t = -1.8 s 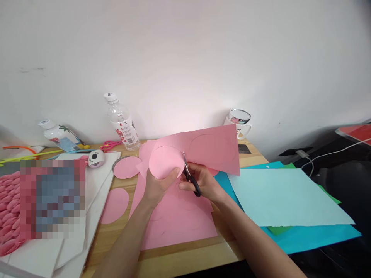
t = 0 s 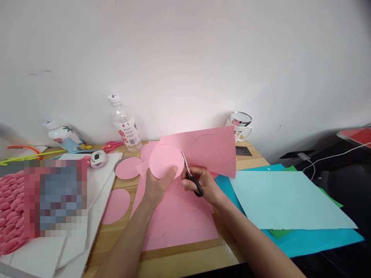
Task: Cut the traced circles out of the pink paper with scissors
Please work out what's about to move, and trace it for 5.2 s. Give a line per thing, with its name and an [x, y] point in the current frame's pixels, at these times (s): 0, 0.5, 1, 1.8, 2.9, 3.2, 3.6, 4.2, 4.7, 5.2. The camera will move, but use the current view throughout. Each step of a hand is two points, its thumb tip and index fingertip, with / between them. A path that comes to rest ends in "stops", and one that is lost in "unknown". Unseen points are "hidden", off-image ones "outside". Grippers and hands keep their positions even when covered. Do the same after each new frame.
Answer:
pink paper strip with traced circles: [208, 151] [213, 156] [214, 155] [211, 157] [212, 159] [211, 159] [210, 159] stops
left hand: [177, 168]/[171, 161] [182, 170]/[179, 161] [181, 170]/[175, 160] [177, 166]/[174, 162] [181, 170]/[178, 166] [181, 170]/[177, 167] [180, 169]/[176, 167] [178, 167]/[176, 164] [179, 166]/[177, 175] [181, 169]/[178, 175]
right hand: [179, 181]/[187, 185] [180, 184]/[188, 180] [181, 184]/[187, 181] [179, 181]/[187, 184] [180, 181]/[185, 178] [180, 181]/[187, 179] [180, 180]/[187, 181] [180, 180]/[187, 182] [176, 182]/[181, 182] [180, 182]/[183, 178]

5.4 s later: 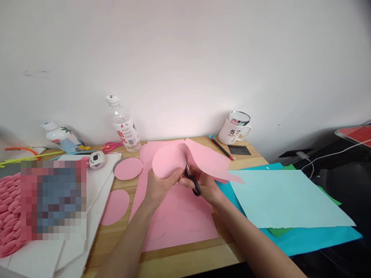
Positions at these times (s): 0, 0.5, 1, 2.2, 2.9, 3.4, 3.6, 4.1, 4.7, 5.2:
left hand: [181, 170]/[178, 173] [179, 169]/[177, 174] [181, 169]/[178, 171] [178, 167]/[173, 182] [179, 169]/[174, 182] [179, 169]/[172, 182] [177, 167]/[172, 181] [180, 168]/[173, 184] [180, 170]/[174, 182] [177, 166]/[171, 185]

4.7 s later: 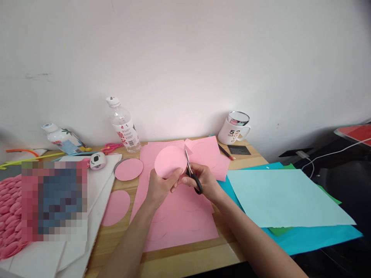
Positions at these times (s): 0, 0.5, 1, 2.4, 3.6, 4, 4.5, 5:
black-handled scissors: [191, 172] [190, 173] [190, 173] [189, 173] [200, 165] [215, 157] [209, 159] [202, 167]
pink paper circle: [170, 161] [169, 159] [170, 161] [169, 160] [169, 158] [138, 165] stops
pink paper strip with traced circles: [206, 156] [205, 156] [206, 156] [205, 156] [197, 152] [187, 160] [183, 159] [179, 145]
left hand: [180, 170]/[175, 183] [178, 166]/[171, 185] [182, 170]/[173, 178] [180, 170]/[173, 179] [178, 166]/[168, 184] [160, 156]/[159, 161] [179, 167]/[160, 151] [167, 159]/[165, 158]
right hand: [181, 182]/[186, 179] [180, 179]/[185, 179] [179, 184]/[185, 179] [179, 182]/[184, 179] [189, 165]/[190, 164] [206, 151]/[206, 156] [198, 156]/[198, 163] [195, 170]/[190, 167]

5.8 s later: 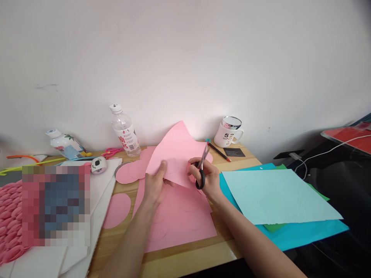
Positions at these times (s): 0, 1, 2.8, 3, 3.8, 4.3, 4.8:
black-handled scissors: [201, 168] [203, 162] [186, 174] stops
pink paper strip with traced circles: [176, 155] [174, 161] [170, 156] [171, 159] stops
left hand: [168, 160]/[166, 159] [173, 163]/[173, 161] [176, 168]/[166, 155] [179, 169]/[168, 155] [175, 165]/[168, 156] [177, 169]/[167, 154] [176, 168]/[169, 156]
right hand: [191, 168]/[191, 167] [192, 163]/[196, 168] [177, 186]/[182, 177] [178, 188]/[184, 176] [177, 184]/[183, 180] stops

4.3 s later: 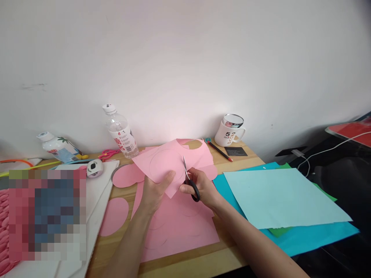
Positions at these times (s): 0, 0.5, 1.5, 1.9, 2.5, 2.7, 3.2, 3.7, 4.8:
left hand: [176, 173]/[166, 157] [175, 172]/[168, 158] [175, 174]/[169, 161] [173, 172]/[168, 158] [175, 174]/[170, 158] [174, 174]/[170, 157] [173, 174]/[170, 158] [172, 175]/[169, 159] [163, 162]/[173, 163]
right hand: [177, 191]/[185, 182] [178, 190]/[185, 184] [178, 190]/[180, 183] [178, 191]/[185, 186] [178, 192]/[180, 180] [178, 192]/[182, 181] [178, 191]/[189, 185] [179, 191]/[190, 189] [180, 182]/[180, 190]

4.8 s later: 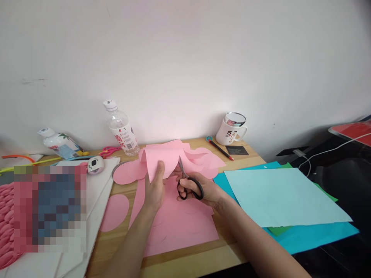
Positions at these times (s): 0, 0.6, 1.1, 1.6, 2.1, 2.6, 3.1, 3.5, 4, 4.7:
left hand: [164, 160]/[173, 160] [162, 159]/[166, 153] [164, 161]/[170, 157] unknown
right hand: [180, 180]/[181, 187] [177, 188]/[177, 183] [180, 188]/[179, 182] [181, 183]/[182, 180] [180, 185]/[185, 181] [180, 185]/[185, 181] [179, 184]/[187, 181] [179, 181]/[184, 181] [179, 182]/[185, 184] [176, 184]/[182, 182]

